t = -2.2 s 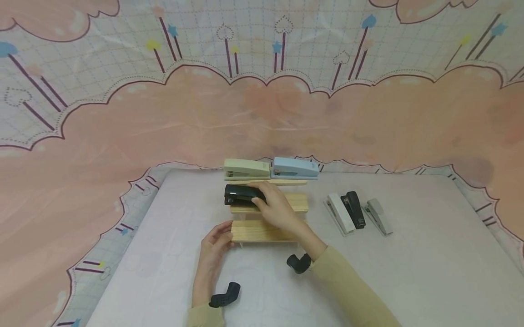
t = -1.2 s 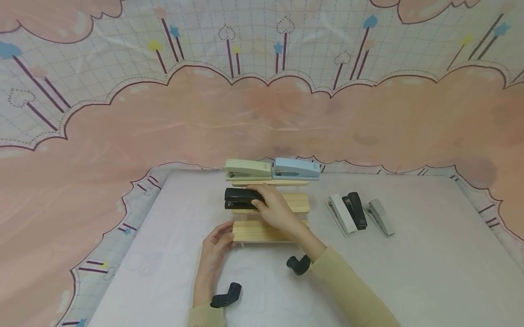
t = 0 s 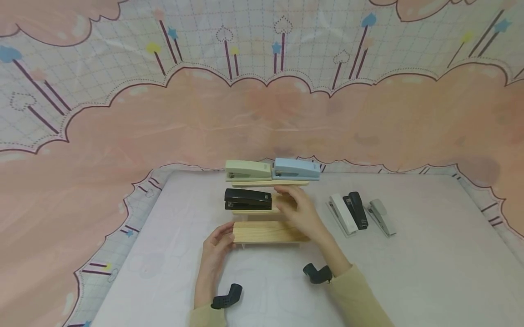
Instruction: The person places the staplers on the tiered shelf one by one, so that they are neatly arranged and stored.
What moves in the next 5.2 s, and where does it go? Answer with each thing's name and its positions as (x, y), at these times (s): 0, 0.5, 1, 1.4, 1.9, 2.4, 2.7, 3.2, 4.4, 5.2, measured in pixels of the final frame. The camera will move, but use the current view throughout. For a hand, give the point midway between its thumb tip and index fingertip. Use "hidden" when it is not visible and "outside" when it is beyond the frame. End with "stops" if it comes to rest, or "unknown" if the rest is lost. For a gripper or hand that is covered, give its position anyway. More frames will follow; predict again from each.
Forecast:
right hand: (270, 196) (290, 199) (318, 195) (336, 193) (361, 195) (377, 199) (380, 201) (379, 207) (378, 212) (379, 211)

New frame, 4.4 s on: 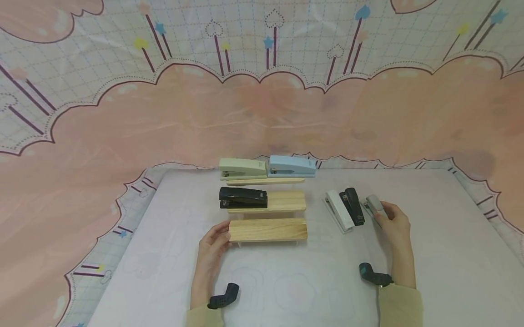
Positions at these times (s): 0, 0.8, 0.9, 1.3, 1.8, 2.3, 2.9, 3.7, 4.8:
gray stapler: (377, 210) (377, 209) (377, 209) (380, 206) (383, 199) (370, 194) (353, 194) (328, 192) (291, 192)
right hand: (374, 208) (375, 207) (376, 207) (380, 203) (382, 197) (370, 192) (350, 191) (324, 190) (288, 188)

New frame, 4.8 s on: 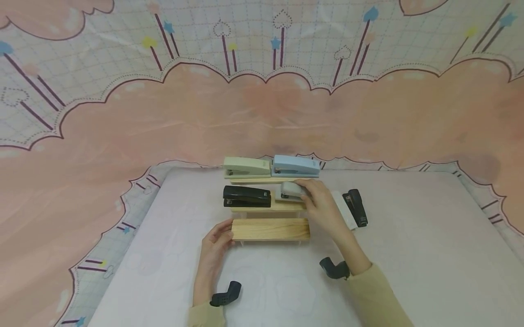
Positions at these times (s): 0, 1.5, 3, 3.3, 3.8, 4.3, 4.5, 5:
right hand: (292, 188) (287, 191) (335, 196) (339, 197) (338, 202) stops

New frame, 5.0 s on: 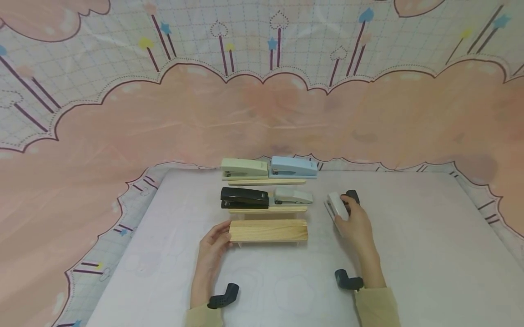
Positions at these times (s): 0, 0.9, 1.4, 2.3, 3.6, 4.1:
white stapler: (339, 209) (344, 200) (346, 198) (309, 207) (248, 222) (244, 225)
right hand: (335, 205) (342, 197) (343, 196) (307, 205) (243, 220) (236, 221)

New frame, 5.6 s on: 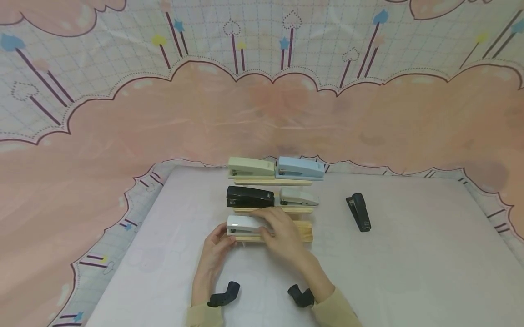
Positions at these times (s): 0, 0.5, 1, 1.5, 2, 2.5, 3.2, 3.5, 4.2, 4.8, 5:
right hand: (251, 220) (266, 215) (287, 205) (318, 196) (346, 197) (358, 200) (359, 206) stops

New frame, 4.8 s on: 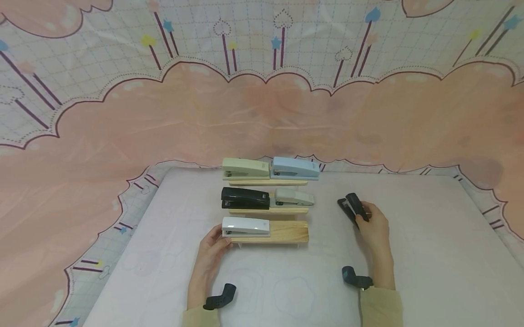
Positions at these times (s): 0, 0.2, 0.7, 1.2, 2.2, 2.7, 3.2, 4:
small black stapler: (355, 210) (354, 209) (357, 205) (357, 201) (341, 205) (329, 215) (300, 229) (291, 228)
right hand: (355, 208) (356, 207) (360, 204) (359, 200) (343, 205) (331, 215) (300, 225) (290, 223)

